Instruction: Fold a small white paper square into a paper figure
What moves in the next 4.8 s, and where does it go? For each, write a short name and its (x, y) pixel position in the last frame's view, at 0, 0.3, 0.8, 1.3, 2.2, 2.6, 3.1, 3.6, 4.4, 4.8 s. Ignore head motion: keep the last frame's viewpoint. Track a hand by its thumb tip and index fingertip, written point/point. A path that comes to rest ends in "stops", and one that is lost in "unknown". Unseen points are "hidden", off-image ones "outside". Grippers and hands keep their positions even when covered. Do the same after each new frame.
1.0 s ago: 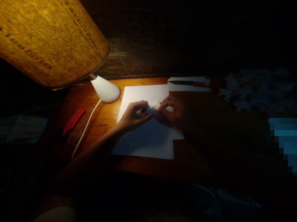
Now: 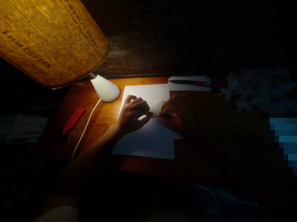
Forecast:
small white paper square: (156, 110) (156, 108) (158, 107) (156, 107) (156, 108) (157, 100) (157, 101) (160, 104) stops
left hand: (152, 112)/(147, 117) (151, 111)/(148, 114) (151, 109)/(148, 110) (151, 110)/(148, 105) (152, 108)/(152, 110) (151, 106)/(141, 107) (156, 115)/(155, 112) (141, 111)/(145, 104) (153, 117)/(158, 118) (152, 112)/(146, 108)
right hand: (156, 114)/(160, 116) (159, 110)/(161, 113) (163, 107)/(162, 105) (162, 108)/(165, 106) (158, 110)/(157, 109) (154, 111)/(161, 99) (159, 103)/(167, 103) (163, 106)/(164, 94) (161, 110)/(164, 98) (161, 110)/(164, 97)

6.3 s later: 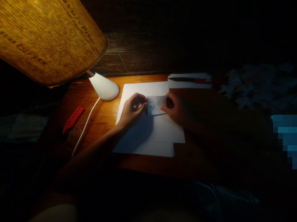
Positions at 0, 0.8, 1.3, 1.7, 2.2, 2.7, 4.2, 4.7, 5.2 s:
left hand: (148, 104)/(146, 103) (153, 111)/(152, 107) (152, 112)/(155, 106) (151, 112)/(152, 101) (152, 113)/(150, 98) (153, 113)/(149, 99) (146, 119)/(151, 113) (143, 124)/(153, 113) (147, 132)/(154, 113)
right hand: (160, 108)/(165, 104) (159, 109)/(163, 108) (159, 110)/(160, 104) (159, 112)/(160, 98) (159, 111)/(160, 95) (159, 112)/(160, 95) (166, 117)/(160, 113) (158, 136)/(156, 112) (160, 146)/(157, 111)

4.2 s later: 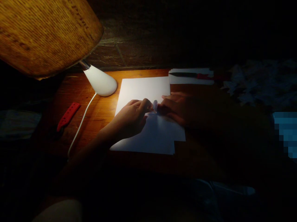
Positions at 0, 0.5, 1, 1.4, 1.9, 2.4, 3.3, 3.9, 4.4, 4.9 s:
left hand: (145, 115)/(151, 109) (143, 120)/(153, 109) (147, 129)/(154, 109) (145, 122)/(153, 111) (152, 107)/(152, 103) (151, 108)/(155, 100) (151, 107)/(155, 104) (149, 108)/(154, 105) (151, 109)/(154, 105) (154, 109)/(154, 106)
right hand: (166, 114)/(160, 109) (158, 133)/(156, 109) (160, 143)/(157, 108) (157, 135)/(157, 109) (155, 110)/(158, 100) (159, 107)/(155, 103) (164, 111)/(154, 100) (164, 111)/(153, 101) (161, 111)/(155, 104) (162, 111)/(155, 108)

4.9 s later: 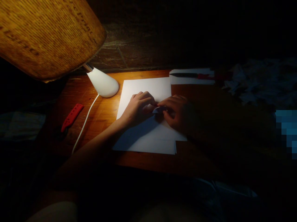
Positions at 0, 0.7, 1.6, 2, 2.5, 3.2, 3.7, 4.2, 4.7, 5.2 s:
left hand: (155, 110)/(155, 107) (154, 110)/(155, 106) (153, 112)/(154, 107) (152, 112)/(154, 109) (155, 113)/(157, 111) (154, 113)/(156, 109) (156, 113)/(154, 110) (155, 115)/(158, 111) stops
right hand: (163, 111)/(156, 108) (162, 108)/(159, 108) (161, 110)/(158, 108) (163, 110)/(159, 110) (163, 111)/(160, 111) (161, 113)/(160, 111) (161, 112)/(157, 111) (165, 113)/(159, 110) (167, 111)/(160, 111) (167, 114)/(165, 115)

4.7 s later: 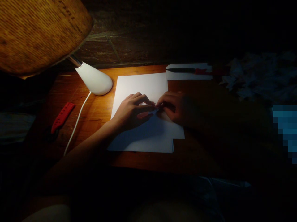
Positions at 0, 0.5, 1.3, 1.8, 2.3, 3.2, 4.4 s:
right hand: (164, 108)/(157, 109) (163, 111)/(162, 112) (151, 151)/(146, 128) (151, 151)/(147, 131) (158, 124)/(167, 122) (162, 107)/(157, 110) (162, 107)/(158, 107)

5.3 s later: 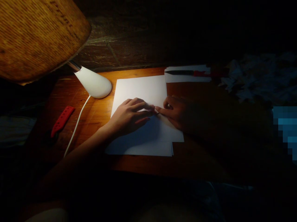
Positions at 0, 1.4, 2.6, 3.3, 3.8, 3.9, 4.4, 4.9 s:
left hand: (148, 117)/(154, 114) (148, 116)/(153, 114) (150, 112)/(148, 113) (153, 119)/(149, 115) (151, 115)/(148, 116) (150, 115)/(147, 117) (152, 116)/(146, 121) (151, 119)/(145, 122)
right hand: (164, 112)/(156, 110) (170, 113)/(166, 115) (153, 114)/(158, 113) (152, 114)/(157, 116) (150, 112)/(157, 117) (150, 112)/(157, 117) (154, 115)/(159, 118) (153, 114)/(159, 118)

